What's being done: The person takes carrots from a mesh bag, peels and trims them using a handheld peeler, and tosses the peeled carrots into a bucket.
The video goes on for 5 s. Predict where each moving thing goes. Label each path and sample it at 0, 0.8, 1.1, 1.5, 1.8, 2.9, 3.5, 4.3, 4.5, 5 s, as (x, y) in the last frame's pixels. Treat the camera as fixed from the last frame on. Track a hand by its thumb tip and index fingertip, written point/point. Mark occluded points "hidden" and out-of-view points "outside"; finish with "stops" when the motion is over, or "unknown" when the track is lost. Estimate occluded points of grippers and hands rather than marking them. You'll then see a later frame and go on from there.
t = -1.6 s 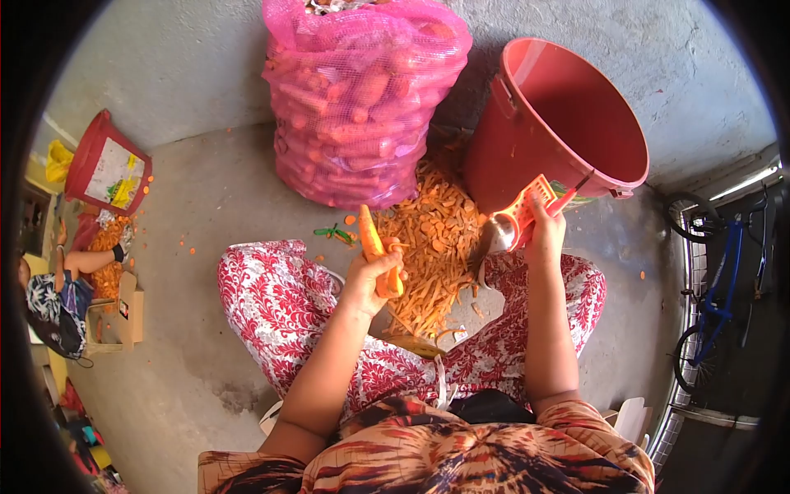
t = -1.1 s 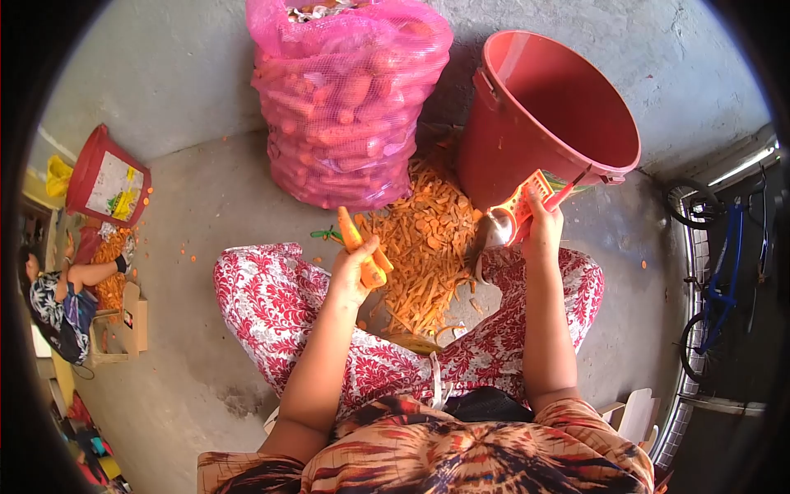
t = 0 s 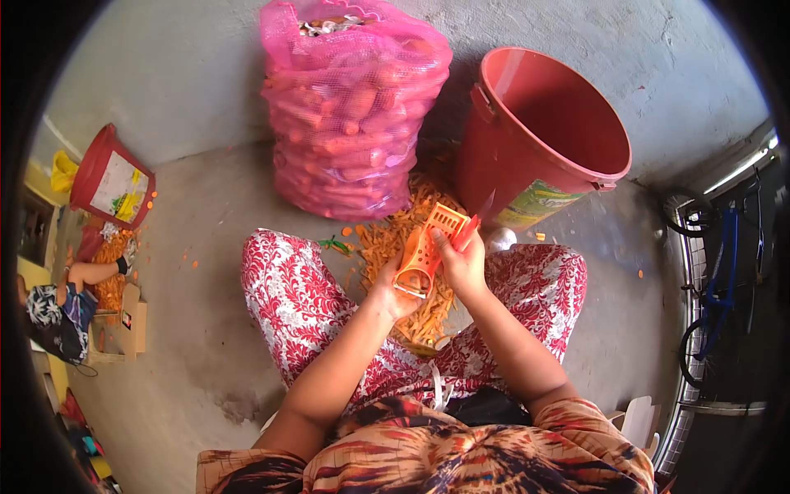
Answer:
orange plastic peeler: (428, 249) (471, 217) (470, 210) (448, 230) (437, 238) (494, 202) (457, 217) (460, 221) (513, 197) (467, 216)
red-handled knife: (470, 227) (510, 205) (504, 204) (486, 219) (472, 221) (529, 201) (484, 213) (489, 216) (549, 197) (513, 211)
slender carrot: (409, 257) (417, 270) (416, 269) (414, 270) (415, 279) (415, 268) (421, 272) (419, 281) (424, 272) (418, 264)
left hand: (404, 246)/(424, 247) (407, 248)/(432, 268) (408, 251)/(429, 272) (409, 252)/(430, 266) (412, 262)/(430, 270) (406, 256)/(429, 268) (391, 243)/(433, 277) (415, 262)/(429, 281) (415, 255)/(434, 280) (437, 269)/(430, 270)
right hand: (434, 232)/(440, 219) (477, 203)/(481, 199) (478, 199)/(485, 197) (455, 217)/(459, 210) (445, 223)/(448, 218) (505, 192)/(511, 190) (465, 204)/(475, 204) (468, 208)/(475, 207) (525, 186)/(527, 184) (479, 201)/(481, 199)

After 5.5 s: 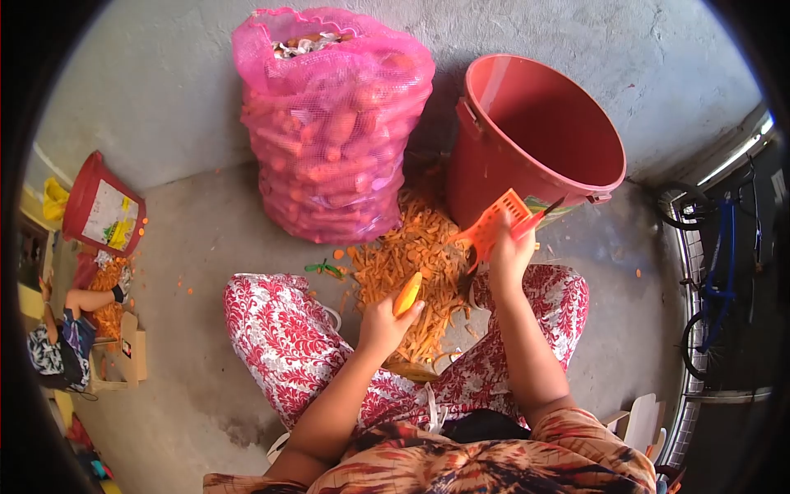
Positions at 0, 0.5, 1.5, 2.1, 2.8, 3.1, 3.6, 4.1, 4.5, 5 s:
orange plastic peeler: (490, 226) (466, 244) (493, 223) (454, 249) (422, 286) (433, 301) (443, 321) (460, 265) (449, 246) (425, 292)
red-handled knife: (531, 221) (515, 234) (532, 219) (477, 229) (426, 262) (428, 274) (423, 296) (470, 235) (475, 222) (429, 270)
slender carrot: (406, 298) (415, 315) (417, 303) (398, 284) (366, 281) (377, 272) (529, 120) (500, 140) (410, 204) (436, 221)
left hand: (422, 305)/(408, 299) (432, 325)/(425, 331) (427, 302)/(426, 306) (408, 290)/(394, 292) (363, 267)/(374, 276) (387, 285)/(372, 282) (524, 133)/(519, 113) (500, 147)/(500, 131) (408, 213)/(405, 199) (426, 231)/(429, 216)
right hand: (497, 214)/(500, 214) (475, 228)/(477, 226) (503, 213)/(507, 211) (456, 232)/(453, 232) (422, 273)/(427, 268) (428, 292)/(424, 283) (436, 309)/(439, 310) (468, 248)/(463, 248) (455, 227)/(450, 223) (420, 281)/(413, 285)

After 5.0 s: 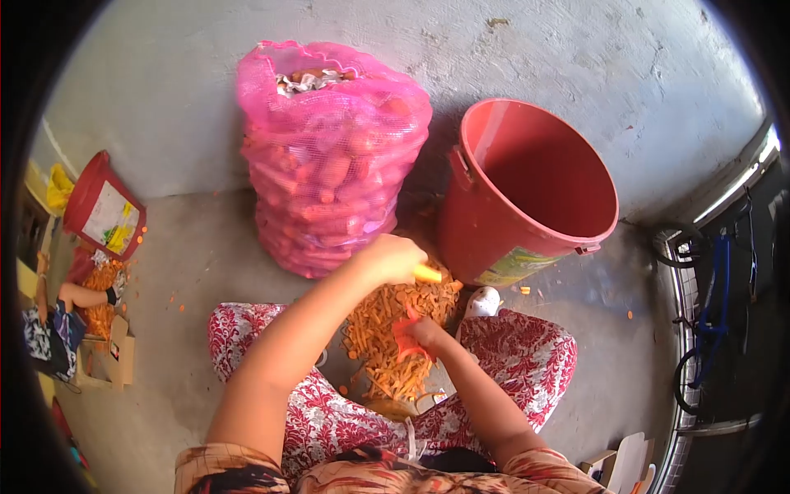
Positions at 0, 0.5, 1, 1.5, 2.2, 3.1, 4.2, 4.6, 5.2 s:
orange plastic peeler: (409, 337) (404, 354) (418, 334) (399, 325) (398, 321) (405, 327) (421, 320) (417, 305) (409, 313)
red-handled knife: (413, 316) (394, 325) (396, 311) (366, 304) (367, 304) (377, 306) (394, 301) (389, 286) (384, 291)
slender carrot: (421, 272) (556, 190) hidden hidden hidden hidden hidden hidden hidden
large thick carrot: hidden hidden (299, 108) (298, 111) (297, 112) (256, 77) (335, 77) (338, 78) (310, 43)
pink mesh bag of carrots: (331, 156) (331, 156) (333, 157) (335, 156) (335, 156) (335, 156) (347, 151) (346, 152) (336, 162)
left hand: (408, 283)/(413, 268) (465, 149)/(476, 129) (316, 152)/(305, 153) (282, 127)/(277, 115) (290, 126)/(285, 127) (248, 100)/(235, 87) (332, 69)/(320, 62) (334, 66)/(329, 58) (289, 15)/(291, 16)
right hand: (404, 327)/(397, 329) (401, 339)/(405, 338) (405, 320)/(408, 313) (381, 308)/(385, 299) (381, 309)/(386, 299) (394, 313)/(396, 304) (405, 302)/(411, 296) (401, 290)/(406, 284) (398, 300)/(401, 290)

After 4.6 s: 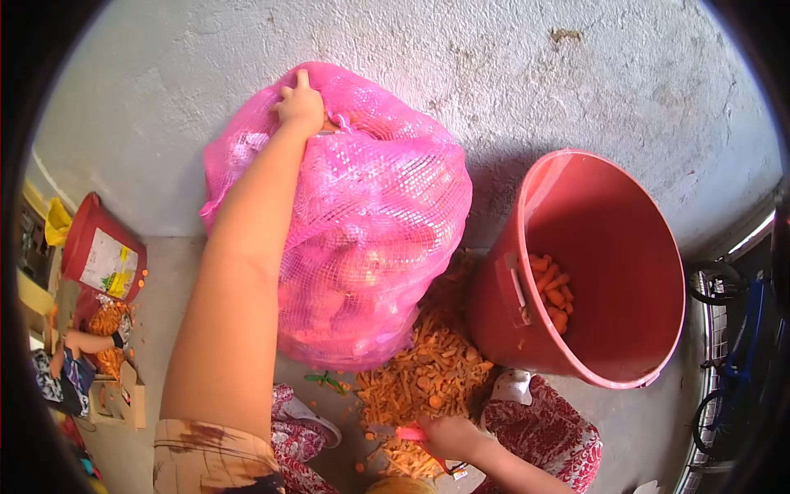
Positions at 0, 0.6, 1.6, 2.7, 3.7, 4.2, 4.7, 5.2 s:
orange plastic peeler: (438, 457) (428, 462) outside outside (492, 439) outside (479, 455) (463, 488)
red-handled knife: (406, 432) (400, 439) outside outside (539, 431) outside (534, 456) outside
large thick carrot: (325, 125) (212, 121) outside outside outside outside outside outside
pink mesh bag of carrots: (352, 216) (340, 230) stops
left hand: (318, 105)/(311, 92) (160, 72)/(180, 64) (389, 488)/outside outside outside (381, 490)/outside (375, 485)/outside outside
right hand: (419, 440)/(427, 428) (416, 452)/(421, 435) outside/(425, 489) outside (511, 431)/(514, 432) outside (495, 451)/(490, 444) (470, 488)/(477, 488)

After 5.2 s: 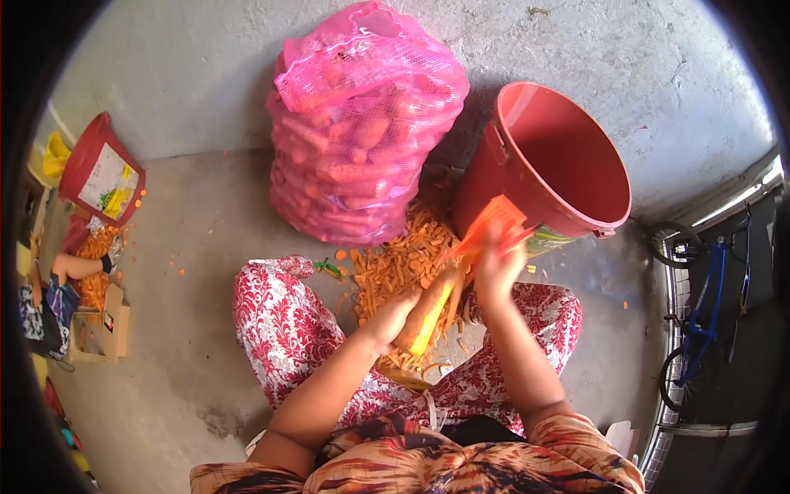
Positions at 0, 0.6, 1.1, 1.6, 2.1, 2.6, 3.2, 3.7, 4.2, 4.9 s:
orange plastic peeler: (485, 231) (442, 256) (449, 236) (427, 267) (458, 244) (452, 247) (427, 278) (482, 210) (428, 276) (441, 261)
red-handled knife: (518, 238) (442, 228) (467, 225) (471, 252) (500, 239) (489, 250) (476, 267) (509, 210) (471, 261) (487, 254)
large thick carrot: (427, 310) (399, 283) (400, 281) (405, 295) (410, 292) (415, 312) (409, 299) (421, 307) (408, 297) (410, 294)
left hand: (417, 288)/(441, 304) (382, 262)/(404, 271) (386, 262)/(411, 272) (397, 267)/(424, 274) (402, 272)/(427, 282) (412, 281)/(434, 293) (402, 267)/(427, 270) (409, 283)/(433, 298) (402, 268)/(424, 271) (402, 272)/(424, 274)
right hand: (491, 226)/(495, 232) (440, 248)/(448, 243) (451, 231)/(453, 226) (435, 255)/(435, 249) (465, 235)/(464, 229) (457, 242)/(462, 245) (437, 262)/(438, 259) (488, 205)/(489, 210) (435, 262)/(436, 256) (450, 249)/(450, 245)

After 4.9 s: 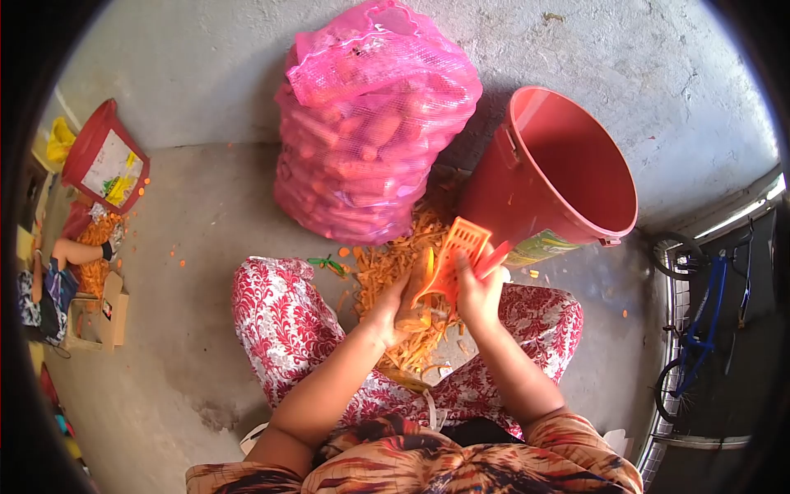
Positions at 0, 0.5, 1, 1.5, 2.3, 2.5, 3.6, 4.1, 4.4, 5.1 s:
orange plastic peeler: (451, 262) (486, 226) (441, 276) (446, 281) (438, 277) (440, 276) (505, 229) (450, 264) (435, 268) (435, 270)
red-handled knife: (496, 257) (512, 231) (489, 265) (497, 276) (488, 269) (488, 272) (542, 231) (492, 257) (476, 250) (475, 255)
large thick carrot: (416, 294) (434, 308) (419, 299) (422, 305) (419, 304) (419, 308) (423, 299) (414, 287) (418, 274) (418, 280)
left hand: (409, 271)/(431, 274) (421, 288)/(441, 299) (415, 272)/(439, 280) (417, 277)/(441, 285) (414, 271)/(438, 278) (418, 283)/(440, 293) (413, 280)/(433, 295) (406, 269)/(427, 273) stops
right hand: (460, 250)/(459, 246) (491, 223)/(496, 224) (447, 262)/(449, 257) (453, 267)/(456, 263) (445, 265)/(449, 262) (451, 263)/(455, 263) (520, 219)/(518, 218) (459, 251)/(459, 248) (442, 251)/(440, 245) (442, 254)/(442, 247)

